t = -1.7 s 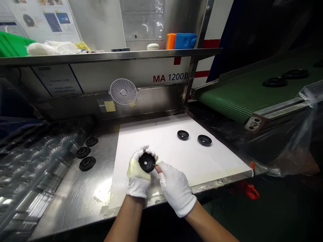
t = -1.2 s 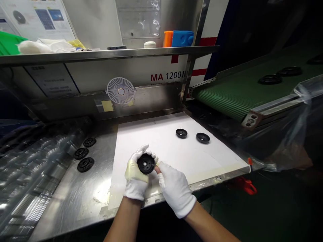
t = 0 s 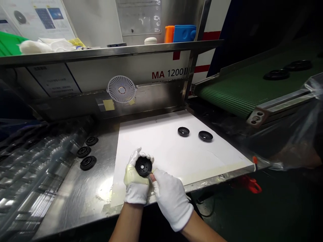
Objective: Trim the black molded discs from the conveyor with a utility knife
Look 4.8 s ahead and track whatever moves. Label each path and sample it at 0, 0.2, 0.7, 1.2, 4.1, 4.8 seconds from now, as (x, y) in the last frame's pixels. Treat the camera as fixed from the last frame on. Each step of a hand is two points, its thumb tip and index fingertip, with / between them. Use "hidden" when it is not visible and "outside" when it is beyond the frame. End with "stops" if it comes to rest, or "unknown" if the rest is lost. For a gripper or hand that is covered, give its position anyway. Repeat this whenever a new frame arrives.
black molded disc: (143, 166) (144, 167) (144, 167) (144, 165) (149, 183) (100, 148)
black molded disc: (183, 132) (183, 132) (183, 132) (183, 132) (183, 132) (175, 133)
utility knife: (154, 170) (154, 172) (152, 175) (163, 167) (204, 157) (175, 136)
left hand: (140, 153)/(139, 148) (141, 156)/(143, 148) (140, 154)/(140, 152) (139, 154)/(139, 150) (143, 161)/(147, 158) (101, 151)/(100, 145)
right hand: (155, 175)/(153, 179) (156, 175)/(154, 178) (154, 177)/(152, 183) (164, 167)/(163, 177) (205, 159)/(200, 159) (180, 138)/(175, 139)

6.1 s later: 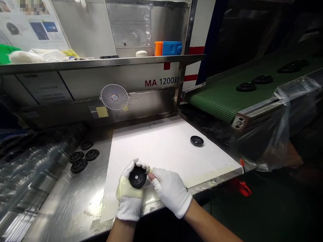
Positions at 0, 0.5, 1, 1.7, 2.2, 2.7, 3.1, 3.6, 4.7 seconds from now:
black molded disc: (137, 177) (137, 173) (134, 174) (132, 175) (115, 176) (90, 176) (91, 175) (112, 182) (127, 170)
utility knife: (150, 173) (144, 180) (144, 180) (144, 175) (132, 170) (112, 172) (106, 181) (129, 181) (141, 170)
left hand: (136, 163)/(137, 161) (133, 161)/(134, 157) (136, 164)/(130, 158) (126, 162)/(126, 157) (116, 166)/(112, 160) (88, 165)/(92, 160) (91, 163)/(96, 155) (109, 165)/(111, 162) (120, 158)/(122, 156)
right hand: (151, 174)/(153, 180) (147, 180)/(149, 185) (146, 181)/(147, 186) (145, 176)/(146, 183) (133, 173)/(135, 180) (112, 175)/(114, 182) (107, 181)/(108, 187) (131, 183)/(133, 190) (141, 174)/(143, 182)

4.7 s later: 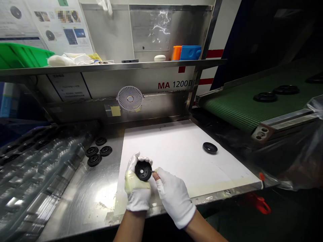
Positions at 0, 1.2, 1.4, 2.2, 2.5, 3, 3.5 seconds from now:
utility knife: (154, 171) (154, 170) (150, 176) (156, 173) (153, 178) (154, 179) (158, 175)
left hand: (136, 157)/(138, 156) (141, 156)/(145, 151) (142, 155)/(142, 152) (144, 158)/(146, 151) (144, 157)/(143, 151) stops

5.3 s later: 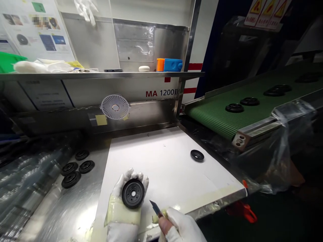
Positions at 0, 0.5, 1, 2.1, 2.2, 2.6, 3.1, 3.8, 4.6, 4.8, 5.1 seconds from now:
black molded disc: (133, 193) (133, 200) (136, 206) (135, 215) (137, 218) (137, 225) (139, 225) (139, 227) stops
utility knife: hidden hidden (181, 203) (190, 213) (178, 210) (174, 214) (172, 213) (174, 215) (173, 214) (171, 213) (170, 213)
left hand: (126, 176)/(130, 172) (127, 179)/(131, 176) (129, 181)/(135, 181) (132, 196)/(145, 197) (130, 197)/(146, 200) (134, 199)/(149, 214) (133, 203)/(149, 220) (135, 203)/(150, 217) (135, 204)/(149, 223) (134, 204)/(149, 223) (135, 205)/(149, 227)

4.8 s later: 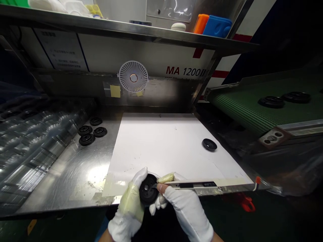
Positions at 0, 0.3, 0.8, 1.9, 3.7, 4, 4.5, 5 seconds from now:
black molded disc: (148, 189) (148, 189) (148, 189) (150, 185) hidden hidden (80, 149) (80, 149)
black molded disc: (272, 101) (272, 101) (272, 101) (272, 101) (272, 98) (275, 99) (153, 171) (141, 164)
utility knife: (184, 185) (183, 185) (182, 182) (189, 188) (286, 82) (280, 86) (163, 163) (154, 168)
left hand: (146, 170)/(159, 187) (146, 171)/(158, 190) (146, 170)/(160, 188) (148, 184)/(150, 176) unknown
right hand: (158, 181)/(163, 204) (158, 181)/(163, 203) (159, 180)/(165, 202) (165, 182)/(171, 190) (273, 85)/(283, 77) (272, 85)/(274, 88) (159, 165)/(156, 169) (158, 169)/(155, 174)

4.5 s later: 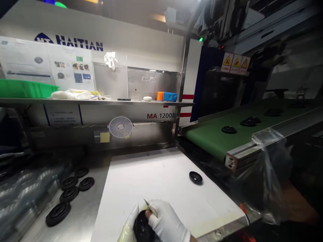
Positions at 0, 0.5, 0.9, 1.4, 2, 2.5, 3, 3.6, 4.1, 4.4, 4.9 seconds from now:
black molded disc: (144, 227) (130, 220) (132, 219) (131, 220) (133, 216) (132, 216) (131, 215) (131, 215) (131, 220) (130, 217) (132, 216)
utility knife: (152, 210) (144, 220) (143, 219) (144, 218) (144, 216) (142, 217) (138, 224) (139, 223) (140, 223) (137, 229) (137, 231)
left hand: (141, 203)/(149, 201) (130, 201)/(131, 197) (131, 199)/(131, 198) (129, 202)/(131, 194) (130, 201)/(132, 190) (129, 201)/(132, 189) (128, 202)/(129, 192) (127, 199)/(127, 192) (132, 201)/(130, 195) (130, 202)/(131, 191) (129, 202)/(130, 190)
right hand: (148, 214)/(146, 221) (147, 220)/(146, 229) (145, 222)/(145, 230) (146, 220)/(144, 228) (146, 220)/(144, 226) (145, 220)/(143, 225) (141, 226)/(140, 234) (142, 226)/(139, 236) (143, 227)/(139, 230) (141, 229)/(139, 238) (141, 233)/outside

